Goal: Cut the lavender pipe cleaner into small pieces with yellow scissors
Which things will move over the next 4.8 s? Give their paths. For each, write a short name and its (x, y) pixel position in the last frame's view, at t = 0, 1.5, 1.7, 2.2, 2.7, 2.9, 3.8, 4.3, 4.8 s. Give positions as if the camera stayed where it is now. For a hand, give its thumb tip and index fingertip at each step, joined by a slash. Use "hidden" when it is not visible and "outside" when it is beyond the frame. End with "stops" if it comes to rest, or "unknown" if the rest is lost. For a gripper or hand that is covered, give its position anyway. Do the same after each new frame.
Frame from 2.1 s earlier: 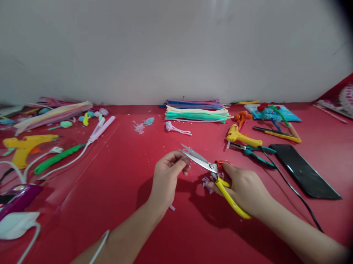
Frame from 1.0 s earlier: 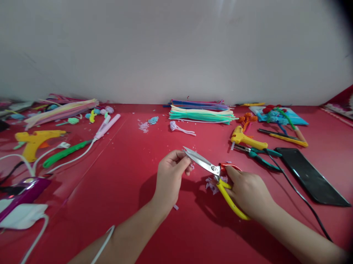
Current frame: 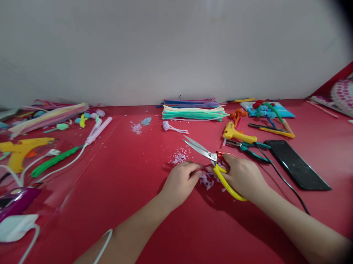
yellow-handled scissors: (215, 159) (212, 162) (212, 164) (212, 180) (213, 177) (213, 167) (209, 169) stops
small lavender pipe cleaner piece: hidden (193, 184) (201, 173) (210, 184) (209, 182) (192, 160) (180, 152) stops
left hand: (199, 171)/(204, 171) (188, 184)/(189, 188) (199, 174)/(199, 176) (208, 186)/(212, 190) (207, 183)/(211, 184) (193, 165)/(194, 167) (182, 157)/(183, 156) stops
right hand: (216, 167)/(223, 165) (213, 171)/(221, 167) (214, 174)/(222, 172) (215, 186)/(221, 188) (214, 184)/(219, 185) (213, 179)/(222, 176) stops

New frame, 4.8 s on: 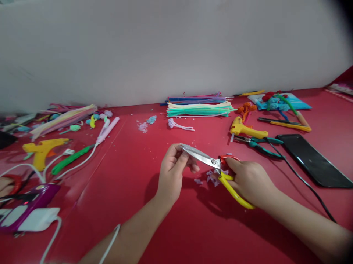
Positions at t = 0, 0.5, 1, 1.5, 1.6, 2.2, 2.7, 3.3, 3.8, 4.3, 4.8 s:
yellow-handled scissors: (217, 165) (217, 167) (218, 164) (227, 166) (225, 171) (221, 168) (218, 165) (218, 165) (219, 165) (226, 167) (224, 171)
small lavender pipe cleaner piece: (185, 149) (186, 149) (187, 149) (213, 169) (216, 175) (210, 167) (189, 150) (188, 150) (189, 150) (214, 173) (217, 177)
left hand: (188, 153)/(190, 153) (189, 153)/(191, 153) (187, 153)/(189, 153) (211, 170)/(211, 176) (213, 178)/(216, 184) (210, 171)/(211, 173) (190, 155)/(192, 154) (190, 153)/(192, 154) (189, 153)/(191, 153) (212, 173)/(213, 179) (215, 182)/(218, 183)
right hand: (219, 176)/(230, 173) (218, 178)/(230, 175) (220, 175)/(232, 173) (223, 172)/(225, 174) (223, 177)/(225, 179) (220, 179)/(229, 178) (218, 177)/(227, 172) (219, 177)/(229, 173) (220, 174)/(233, 173) (224, 174)/(227, 175) (222, 179)/(228, 182)

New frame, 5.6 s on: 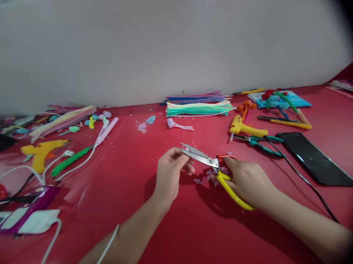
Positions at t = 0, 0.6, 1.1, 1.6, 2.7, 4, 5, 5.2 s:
yellow-handled scissors: (215, 165) (214, 166) (214, 167) (221, 159) (215, 165) (217, 163) (226, 169) (225, 161)
small lavender pipe cleaner piece: (186, 151) (184, 150) (185, 150) (189, 150) (185, 147) (187, 148) (217, 175) (210, 177)
left hand: (188, 156)/(188, 158) (188, 154)/(188, 156) (188, 154)/(188, 156) (190, 153)/(190, 154) (186, 152)/(188, 151) (187, 152)/(188, 152) (215, 179)/(218, 182) (206, 169)/(207, 174)
right hand: (218, 175)/(227, 171) (217, 175)/(226, 173) (217, 176)/(227, 175) (219, 170)/(230, 167) (217, 175)/(228, 173) (219, 172)/(227, 171) (222, 177)/(228, 180) (228, 168)/(231, 170)

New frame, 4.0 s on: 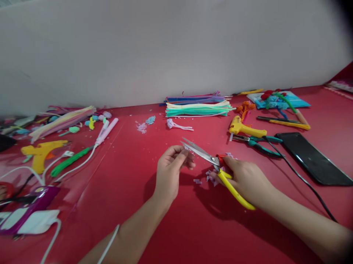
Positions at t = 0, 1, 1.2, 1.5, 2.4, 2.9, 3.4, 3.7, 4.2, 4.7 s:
yellow-handled scissors: (216, 163) (225, 169) (225, 161) (220, 160) (222, 173) (221, 160) (214, 165) stops
small lavender pipe cleaner piece: (186, 148) (216, 175) (209, 177) (199, 180) (214, 177) (193, 152) (185, 147) (187, 150) (185, 148) (183, 148)
left hand: (187, 152)/(188, 153) (214, 179)/(217, 182) (205, 170)/(206, 174) (193, 180)/(200, 182) (216, 182)/(214, 176) (194, 156)/(195, 157) (187, 154)/(187, 153) (189, 156)/(190, 156) (185, 153)/(187, 152) (185, 153)/(186, 151)
right hand: (219, 173)/(226, 171) (222, 177)/(227, 180) (227, 168)/(230, 170) (228, 170)/(232, 169) (220, 181)/(225, 183) (219, 173)/(229, 169) (216, 175)/(226, 173) stops

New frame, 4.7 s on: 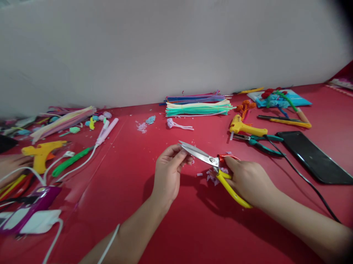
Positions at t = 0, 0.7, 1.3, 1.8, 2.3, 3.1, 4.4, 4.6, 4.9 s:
yellow-handled scissors: (216, 164) (219, 157) (220, 171) (222, 164) (215, 164) stops
small lavender pipe cleaner piece: (184, 147) (183, 147) (214, 176) (207, 163) (187, 149) stops
left hand: (185, 153)/(187, 151) (185, 152)/(186, 151) (212, 179)/(219, 182) (206, 167)/(207, 168) (188, 153)/(188, 153) stops
right hand: (218, 175)/(228, 170) (221, 168)/(231, 165) (221, 180)/(222, 181) (219, 176)/(228, 176) (216, 175)/(226, 173) stops

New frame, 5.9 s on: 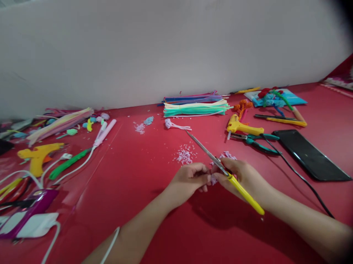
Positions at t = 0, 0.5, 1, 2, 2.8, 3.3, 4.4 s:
yellow-handled scissors: (224, 169) (220, 169) (218, 161) (213, 163) (219, 161) (224, 168) (213, 164)
small lavender pipe cleaner piece: (212, 177) (213, 177) (191, 152) (181, 150) (202, 161) (213, 177) (183, 148)
left hand: (213, 177)/(214, 181) (211, 181)/(215, 182) (193, 157)/(194, 157) (184, 153)/(186, 152) (201, 163)/(205, 167) (214, 180)/(216, 183) (185, 153)/(186, 152)
right hand: (219, 175)/(221, 178) (218, 177)/(223, 180) (217, 174)/(225, 169) (214, 175)/(225, 169) (217, 169)/(223, 170) (218, 175)/(220, 178) (215, 174)/(225, 171)

